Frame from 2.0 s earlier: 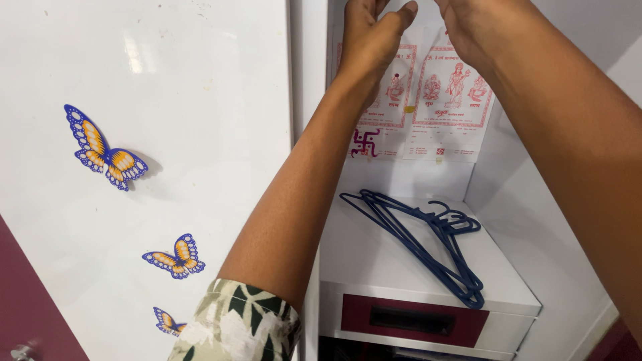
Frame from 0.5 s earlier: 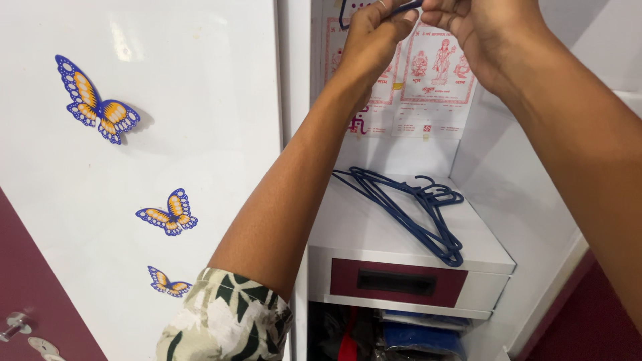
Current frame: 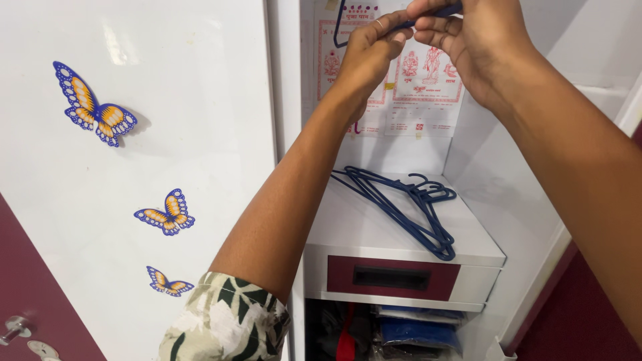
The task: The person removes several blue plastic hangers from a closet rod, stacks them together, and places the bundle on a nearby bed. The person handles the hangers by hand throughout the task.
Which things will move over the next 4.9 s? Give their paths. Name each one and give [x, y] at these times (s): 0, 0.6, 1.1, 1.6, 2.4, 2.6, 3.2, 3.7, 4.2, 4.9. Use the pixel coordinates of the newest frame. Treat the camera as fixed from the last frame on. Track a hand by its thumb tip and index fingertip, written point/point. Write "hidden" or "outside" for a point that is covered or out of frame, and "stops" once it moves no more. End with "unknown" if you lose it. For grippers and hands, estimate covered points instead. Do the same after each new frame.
blue plastic hanger: [376, 12] [391, 37] [396, 64] [400, 96] [406, 142] [404, 149] [397, 170] [400, 182] [401, 188] [406, 206]
left hand: [402, 36]/[410, 13] [412, 69]/[421, 50] [418, 98]/[421, 81] [427, 130]/[429, 115] [426, 168]/[428, 159] [424, 176]/[426, 167] [418, 198]/[420, 189] [417, 212]/[417, 204] [414, 220]/[414, 210] [412, 240]/[412, 226]
right hand: outside/[434, 3] [471, 6]/[443, 41] [481, 42]/[444, 77] [489, 84]/[452, 116] [481, 134]/[450, 161] [476, 146]/[446, 170] [465, 172]/[439, 194] [465, 190]/[440, 208] [463, 203]/[439, 217] [447, 234]/[441, 244]

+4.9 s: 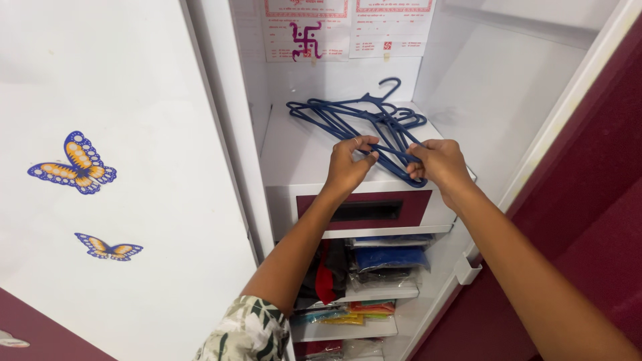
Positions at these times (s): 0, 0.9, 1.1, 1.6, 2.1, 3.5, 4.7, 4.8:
bundle of blue plastic hangers: [371, 134] [371, 134] [363, 124] [359, 122] [362, 121] [357, 113] [341, 105] [342, 106]
left hand: [376, 156]/[377, 141] [367, 163]/[367, 146] [364, 160]/[356, 139] [368, 155]/[345, 135] [368, 157]/[347, 137] [361, 153]/[352, 141] [358, 141]/[362, 150] [356, 140]/[363, 150]
right hand: [413, 144]/[408, 156] [389, 154]/[418, 156] [384, 157]/[415, 163] [389, 164]/[421, 163] [389, 162]/[412, 164] [372, 148]/[392, 143] [350, 146]/[365, 142] [356, 145]/[365, 144]

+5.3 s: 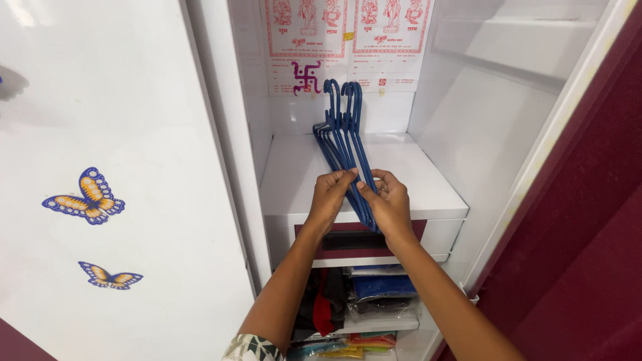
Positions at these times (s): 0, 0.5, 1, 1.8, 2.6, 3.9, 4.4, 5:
bundle of blue plastic hangers: [346, 153] [349, 158] [350, 156] [353, 153] [357, 151] [377, 152] [387, 167] [401, 204]
left hand: [354, 170]/[361, 184] [354, 171]/[359, 189] [356, 174]/[361, 197] [356, 170]/[359, 198] [361, 170]/[367, 197] [388, 172]/[388, 195] [411, 187]/[409, 210] [437, 241]/[433, 253]
right hand: [359, 183]/[364, 175] [363, 180]/[370, 175] [355, 181]/[367, 178] [354, 199]/[363, 181] [358, 199]/[365, 183] [381, 201]/[383, 179] [396, 219]/[396, 197] [409, 272]/[410, 244]

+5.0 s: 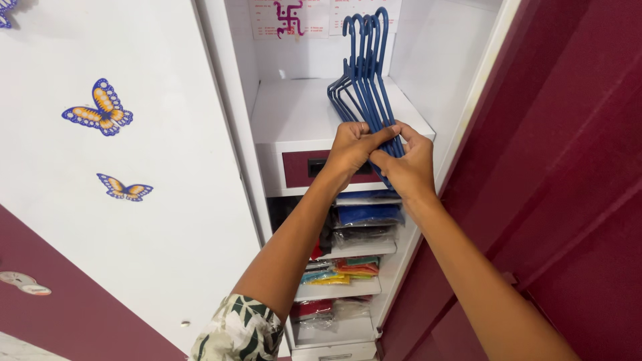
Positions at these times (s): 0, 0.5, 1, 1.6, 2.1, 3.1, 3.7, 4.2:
bundle of blue plastic hangers: [367, 100] [378, 122] [385, 122] [374, 129] [368, 148] [402, 206] [444, 289] outside
left hand: [395, 129]/[392, 141] [408, 153]/[408, 162] [415, 156]/[415, 164] [408, 167]/[409, 175] [405, 193]/[405, 200] [458, 272]/[456, 276] outside outside
right hand: [372, 151]/[374, 132] [384, 180]/[385, 157] [391, 184]/[392, 160] [383, 196]/[390, 159] [377, 223]/[385, 184] [418, 315]/[427, 261] outside/[474, 356] outside

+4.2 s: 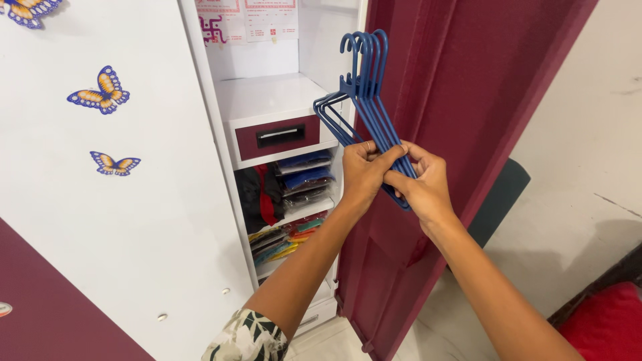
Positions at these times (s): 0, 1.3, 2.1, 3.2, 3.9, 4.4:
bundle of blue plastic hangers: [363, 120] [468, 188] [566, 231] outside outside outside
left hand: [401, 146]/[401, 152] [524, 227]/[519, 237] outside outside outside outside
right hand: [386, 174]/[383, 149] [500, 266]/[496, 227] [639, 330]/[624, 279] outside outside outside

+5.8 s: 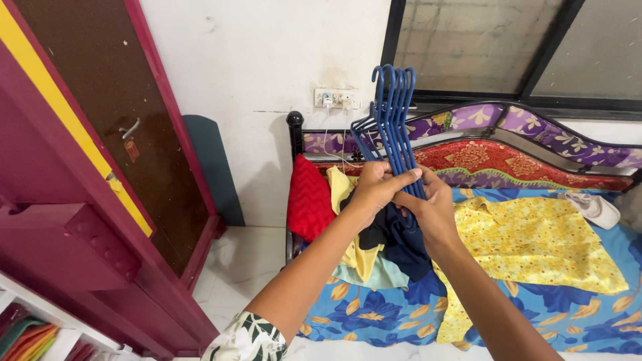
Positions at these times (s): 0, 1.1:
bundle of blue plastic hangers: [389, 140] [416, 136]
left hand: [417, 172]/[416, 177] [437, 163]/[434, 170]
right hand: [393, 195]/[400, 170] [414, 184]/[424, 162]

